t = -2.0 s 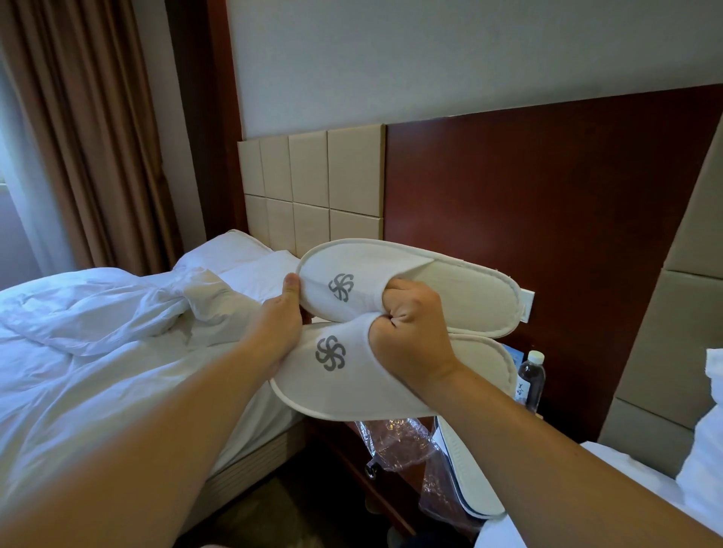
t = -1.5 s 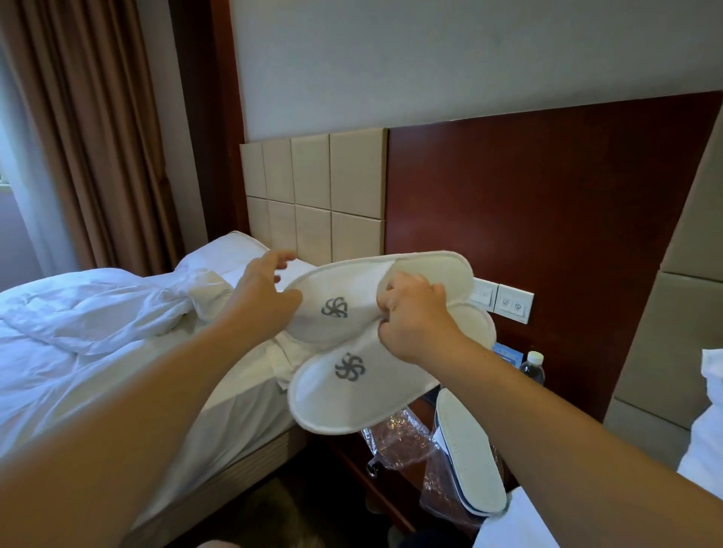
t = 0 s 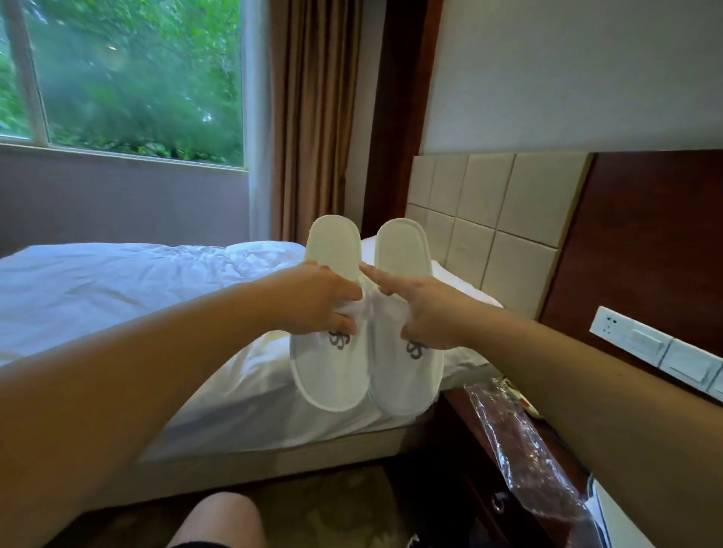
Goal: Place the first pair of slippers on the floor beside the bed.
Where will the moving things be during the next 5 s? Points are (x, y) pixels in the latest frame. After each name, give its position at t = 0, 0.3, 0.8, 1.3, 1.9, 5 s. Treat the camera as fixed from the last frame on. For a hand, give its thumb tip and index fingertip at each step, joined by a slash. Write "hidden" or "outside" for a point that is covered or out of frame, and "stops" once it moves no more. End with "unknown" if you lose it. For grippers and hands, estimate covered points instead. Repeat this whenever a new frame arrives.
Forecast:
white slipper with white trim: (332, 311) (299, 337) (243, 423) (219, 519) outside outside
white slipper with white trim: (404, 316) (378, 333) (323, 390) (294, 488) (282, 537) hidden
left hand: (357, 326)/(335, 315) (320, 352)/(302, 340) (260, 429)/(254, 406) (244, 520)/(232, 507) outside/(232, 547) outside
right hand: (406, 327)/(361, 257) (384, 344)/(343, 280) (331, 399)/(290, 345) (287, 490)/(267, 448) (275, 540)/(260, 513) unknown

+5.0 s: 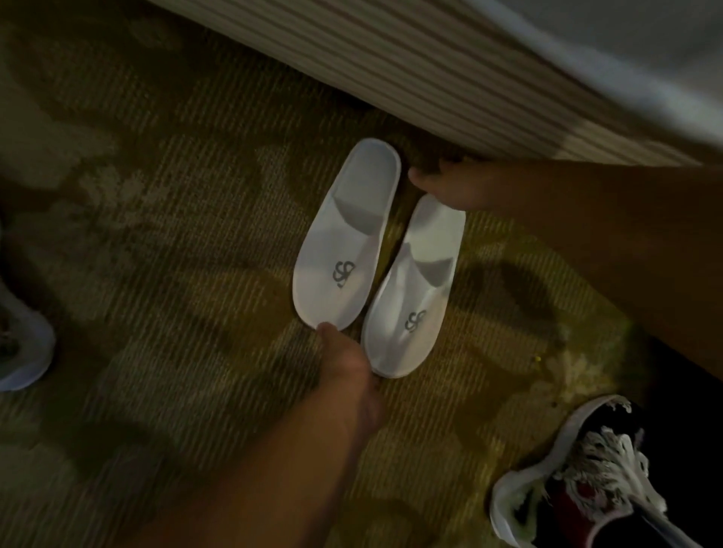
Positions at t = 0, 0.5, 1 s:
left hand: (329, 318)/(374, 343) (320, 310)/(356, 335) (319, 309)/(352, 330)

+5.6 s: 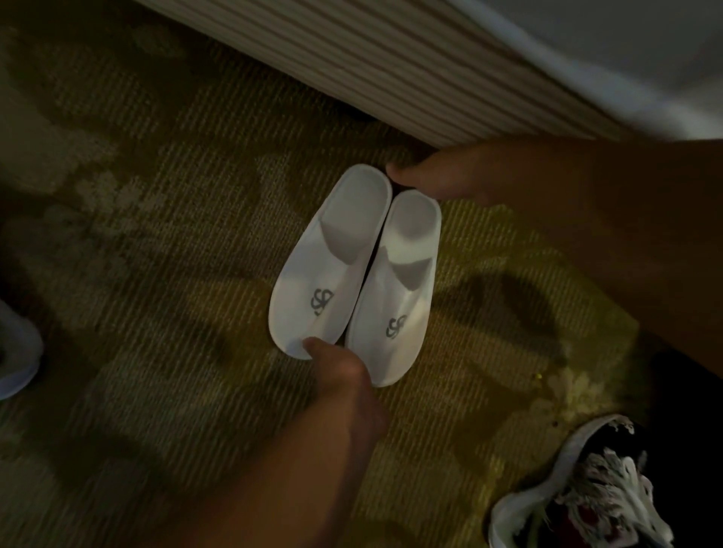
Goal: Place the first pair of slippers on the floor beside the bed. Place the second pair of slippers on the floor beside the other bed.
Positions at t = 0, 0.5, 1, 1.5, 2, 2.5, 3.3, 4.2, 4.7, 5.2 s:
white slipper with white trim: (331, 260) (330, 260) (356, 311) (356, 311) (356, 311) (356, 311) hidden hidden hidden hidden
white slipper with white trim: (398, 288) (412, 302) (412, 302) (412, 302) (412, 302) (412, 302) hidden hidden hidden hidden
left hand: (312, 331)/(342, 351) (307, 327)/(341, 336) (310, 289)/(366, 297) unknown

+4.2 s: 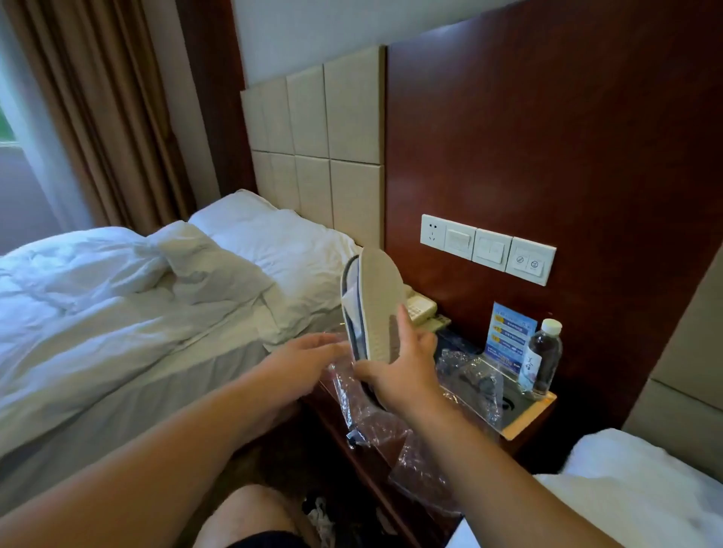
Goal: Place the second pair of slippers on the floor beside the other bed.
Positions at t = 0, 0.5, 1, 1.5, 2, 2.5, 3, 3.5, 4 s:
white slipper with black trim: (382, 316) (278, 282) (214, 290) (156, 293) (5, 267) (72, 237) outside outside (3, 245)
white slipper with black trim: (354, 316) (219, 294) (110, 312) (31, 317) outside outside outside outside outside
left hand: (348, 343)/(347, 341) (214, 324)/(225, 317) (91, 356)/(107, 338) (57, 351)/(65, 336) (10, 299)/(45, 289) outside outside outside outside
right hand: (350, 366)/(401, 302) (272, 332)/(273, 287) (205, 339)/(216, 309) (129, 330)/(153, 301) outside outside/(16, 281) outside outside (0, 279)/(20, 253)

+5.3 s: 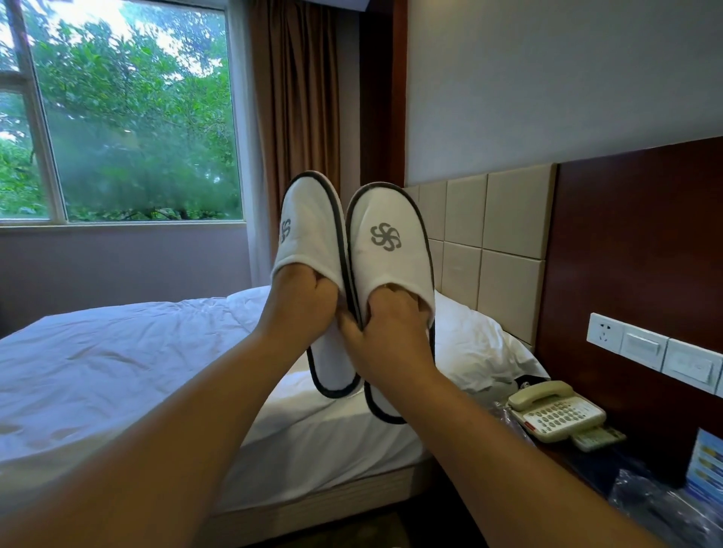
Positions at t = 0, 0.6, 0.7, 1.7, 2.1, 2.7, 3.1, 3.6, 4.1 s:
white slipper with black trim: (391, 294) (409, 296) (400, 307) (369, 291) (378, 287) (390, 288) (388, 284) (392, 296) (376, 281)
white slipper with black trim: (314, 277) (320, 290) (307, 295) (299, 291) (296, 290) (285, 274) (283, 284) (284, 311) (287, 293)
left hand: (320, 279)/(324, 231) (339, 311)/(337, 297) (338, 319)/(327, 307) unknown
right hand: (338, 299)/(360, 288) (348, 318)/(375, 307) (354, 332)/(369, 315) (349, 321)/(353, 329) (362, 309)/(363, 316) (363, 297)/(371, 274) (362, 272)/(364, 242) (374, 275)/(370, 265) (365, 290)/(368, 308)

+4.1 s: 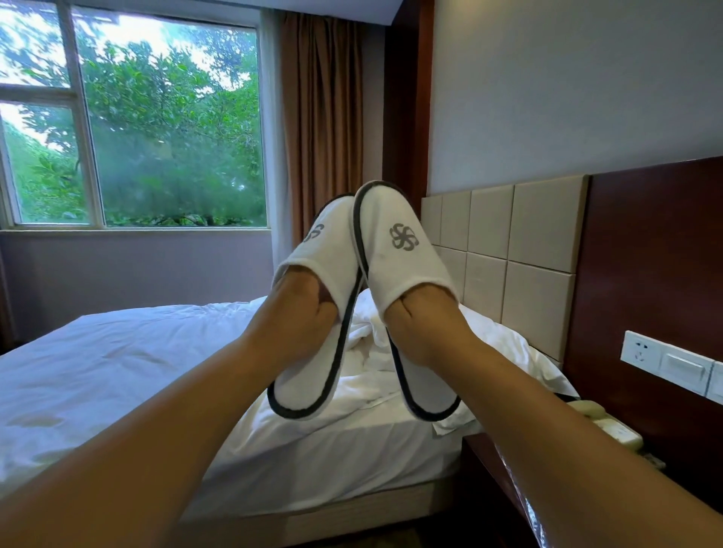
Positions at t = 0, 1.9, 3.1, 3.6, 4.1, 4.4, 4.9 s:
white slipper with black trim: (408, 294) (419, 326) (388, 285) (399, 284) (386, 288) (383, 293) (362, 288)
white slipper with black trim: (320, 303) (354, 355) (370, 369) (389, 374) (378, 376) (370, 382) (351, 384)
left hand: (326, 299)/(327, 260) (362, 360)/(389, 352) (302, 251)/(304, 283) (288, 281)/(316, 303) (261, 284)/(298, 322) (262, 290)/(289, 333) (236, 291)/(264, 337)
right hand: (396, 302)/(399, 320) (381, 333)/(395, 346) (357, 321)/(350, 275) (388, 314)/(373, 307) (379, 315)/(370, 328) (365, 322)/(370, 335) (343, 325)/(350, 332)

